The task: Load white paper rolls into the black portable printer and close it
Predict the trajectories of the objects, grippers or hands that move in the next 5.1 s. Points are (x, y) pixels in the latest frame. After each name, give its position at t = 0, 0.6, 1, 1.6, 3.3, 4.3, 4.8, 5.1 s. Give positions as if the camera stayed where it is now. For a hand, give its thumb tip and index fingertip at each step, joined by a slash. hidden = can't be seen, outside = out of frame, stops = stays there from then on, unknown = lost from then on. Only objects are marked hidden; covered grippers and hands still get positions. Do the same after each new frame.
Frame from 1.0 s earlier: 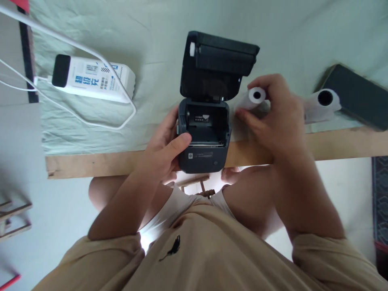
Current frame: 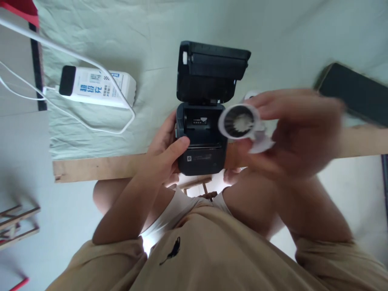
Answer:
white paper roll with wide core: (241, 123) (199, 137) (201, 136) hidden (201, 141) (258, 106) (290, 86) (287, 87)
left hand: (195, 132)/(191, 114) (192, 148)/(190, 113) (205, 158)/(188, 110) (204, 158)/(186, 115) (169, 115)/(185, 124) (184, 128)/(192, 126) (186, 126)/(194, 133) (182, 130)/(192, 129)
right hand: (228, 134)/(226, 126) (205, 150)/(207, 157) (215, 156)/(216, 146) (229, 139)/(253, 161) unknown

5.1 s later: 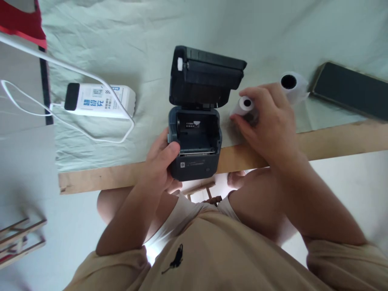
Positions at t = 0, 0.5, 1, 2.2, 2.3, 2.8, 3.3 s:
black portable printer: (195, 133) (197, 134) (194, 135) (192, 144) (191, 144) (191, 142) (200, 140)
white paper roll with narrow core: (244, 107) (235, 141) (196, 137) hidden hidden hidden (203, 143)
left hand: (180, 137)/(190, 135) (183, 134)/(189, 131) (182, 138)/(188, 129) (188, 150)/(181, 128) (188, 149)/(181, 129) (163, 126)/(177, 132) (168, 124)/(187, 130)
right hand: (231, 115)/(235, 94) (229, 142)/(221, 125) (203, 142)/(204, 148) (201, 154)/(200, 114) (200, 152)/(198, 113) (204, 147)/(204, 112) (232, 122)/(239, 108)

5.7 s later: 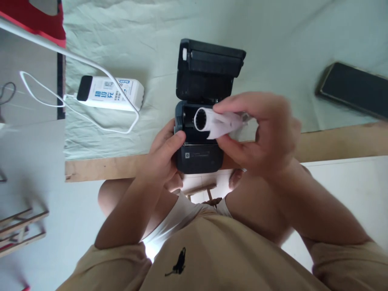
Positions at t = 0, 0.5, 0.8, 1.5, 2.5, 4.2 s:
white paper roll with wide core: hidden (197, 124) (200, 135) hidden hidden hidden
left hand: (189, 125)/(193, 125) (188, 127)/(194, 126) (186, 128)/(193, 131) (199, 152)/(192, 126) (168, 117)/(181, 133) (175, 117)/(190, 128)

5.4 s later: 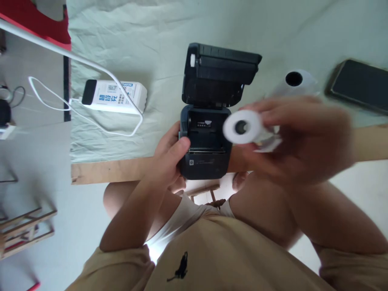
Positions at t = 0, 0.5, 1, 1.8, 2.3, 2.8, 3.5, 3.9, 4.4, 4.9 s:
black portable printer: (207, 133) (206, 133) (210, 132) (207, 134) (211, 136) (208, 137) (209, 135) (203, 139) (185, 143) (185, 137)
white paper roll with narrow core: (246, 128) (209, 134) (208, 136) (210, 131) (213, 137) (209, 142) (209, 142) hidden hidden hidden
left hand: (188, 129)/(198, 127) (197, 133)/(200, 129) (206, 146)/(204, 131) (207, 145)/(205, 128) (207, 140)/(208, 132) (206, 149)/(202, 133) (207, 162)/(195, 115) (199, 163)/(188, 118) (176, 145)/(179, 123) (153, 115)/(177, 118)
right hand: (228, 137)/(234, 126) (219, 127)/(219, 141) (212, 152)/(206, 147) (240, 149)/(231, 139) (238, 145)/(231, 141) (268, 116)/(266, 108) (294, 104)/(267, 82) (212, 132)/(211, 95) (196, 152)/(189, 116) (195, 145)/(192, 108)

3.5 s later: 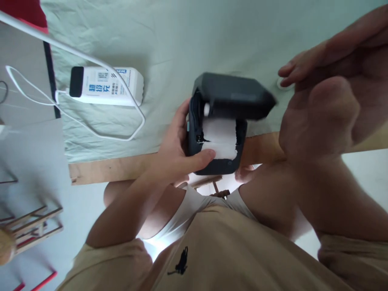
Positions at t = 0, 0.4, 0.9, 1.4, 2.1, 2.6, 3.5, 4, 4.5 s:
black portable printer: (218, 126) (213, 131) (192, 136) (192, 130) (191, 130) (194, 127) stops
white paper roll with narrow core: (219, 134) hidden hidden hidden hidden (198, 132) (258, 89) (243, 95) (243, 95)
left hand: (219, 156)/(201, 103) (211, 158)/(194, 107) (183, 138)/(183, 113) (154, 105)/(181, 108) (154, 108)/(177, 117) (170, 122)/(187, 122) (180, 115)/(190, 115) (178, 112)/(189, 115) (178, 114)/(193, 120)

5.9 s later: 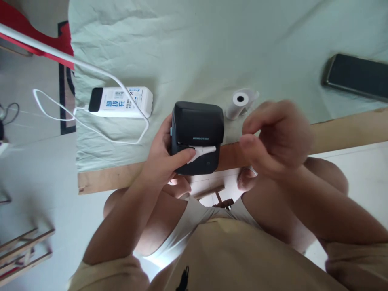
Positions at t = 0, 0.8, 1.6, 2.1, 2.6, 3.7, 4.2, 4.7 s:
white paper roll with narrow core: (238, 103) (238, 103) (238, 103) (238, 103) (238, 103) (238, 103) (238, 103) (256, 104)
white paper roll with wide core: hidden hidden (203, 139) (199, 133) (200, 135) (286, 81) (292, 69) (292, 69)
left hand: (200, 149)/(186, 115) (167, 112)/(188, 123) (178, 114)/(189, 125) (185, 125)/(197, 131) stops
right hand: (232, 132)/(245, 134) (215, 135)/(239, 147) (226, 122)/(251, 124) (207, 124)/(210, 133) (206, 127)/(206, 135) (264, 93)/(270, 83) (244, 109)/(245, 73) (245, 117)/(257, 88)

